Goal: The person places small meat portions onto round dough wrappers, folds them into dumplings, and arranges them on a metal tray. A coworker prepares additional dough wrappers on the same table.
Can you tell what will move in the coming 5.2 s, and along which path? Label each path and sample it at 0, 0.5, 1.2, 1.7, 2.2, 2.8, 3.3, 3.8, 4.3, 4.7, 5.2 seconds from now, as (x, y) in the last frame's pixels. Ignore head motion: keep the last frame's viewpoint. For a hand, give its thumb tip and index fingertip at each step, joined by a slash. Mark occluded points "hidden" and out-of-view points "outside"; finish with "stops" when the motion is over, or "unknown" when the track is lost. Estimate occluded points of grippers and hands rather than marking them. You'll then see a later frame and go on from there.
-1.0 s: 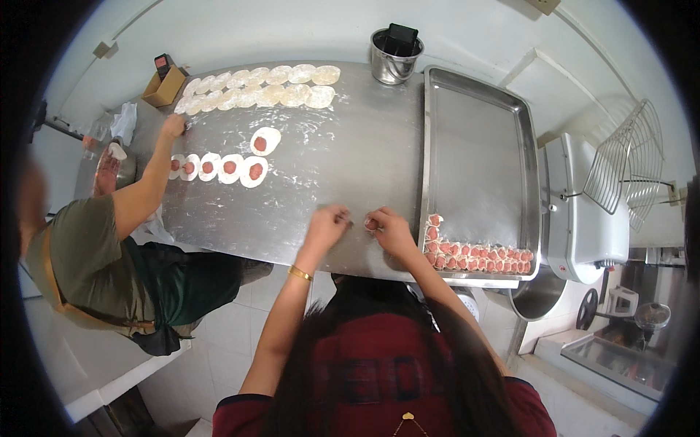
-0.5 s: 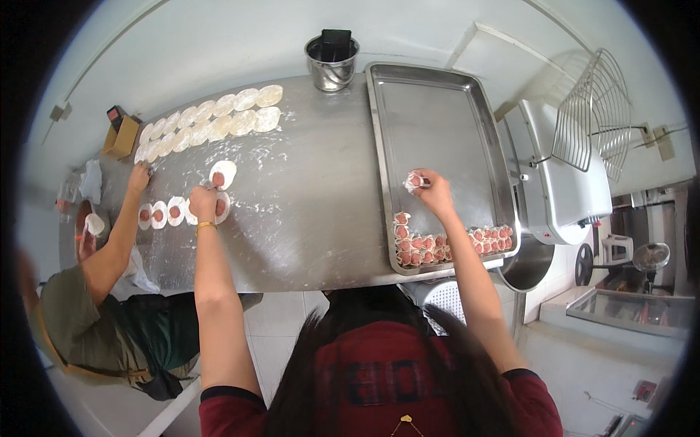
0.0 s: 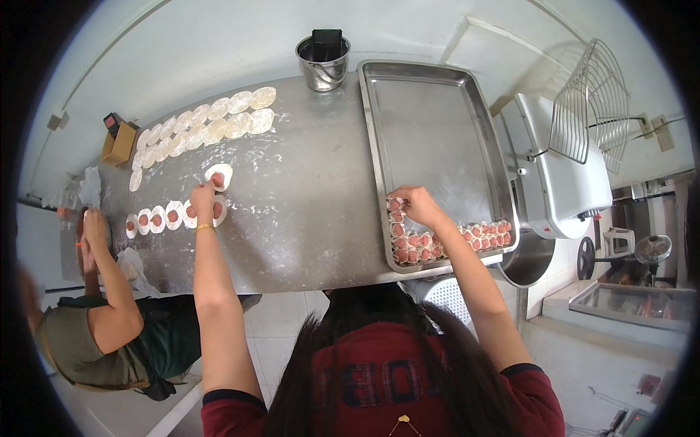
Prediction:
dough wrapper with meat filling: (219, 177) (225, 172) (323, 235) (324, 236) (333, 241) (340, 244) (338, 244) (345, 241) (340, 238) (341, 235) (391, 185)
left hand: (208, 180)/(205, 186) (211, 176)/(216, 174) (309, 240)/(314, 230) (319, 241)/(317, 237) (327, 247)/(324, 239) (341, 250)/(335, 241) (340, 249)/(335, 239) (343, 248)/(336, 240) (341, 244)/(337, 235) (337, 243)/(334, 234) (223, 229)/(218, 231)
right hand: (407, 205)/(390, 196) (409, 203)/(390, 188) (337, 233)/(332, 226) (338, 235)/(336, 227) (344, 241)/(340, 228) (353, 241)/(343, 233) (352, 244)/(340, 235) (356, 237)/(344, 227) (353, 240)/(341, 226) (350, 240)/(340, 226) (391, 190)/(388, 176)

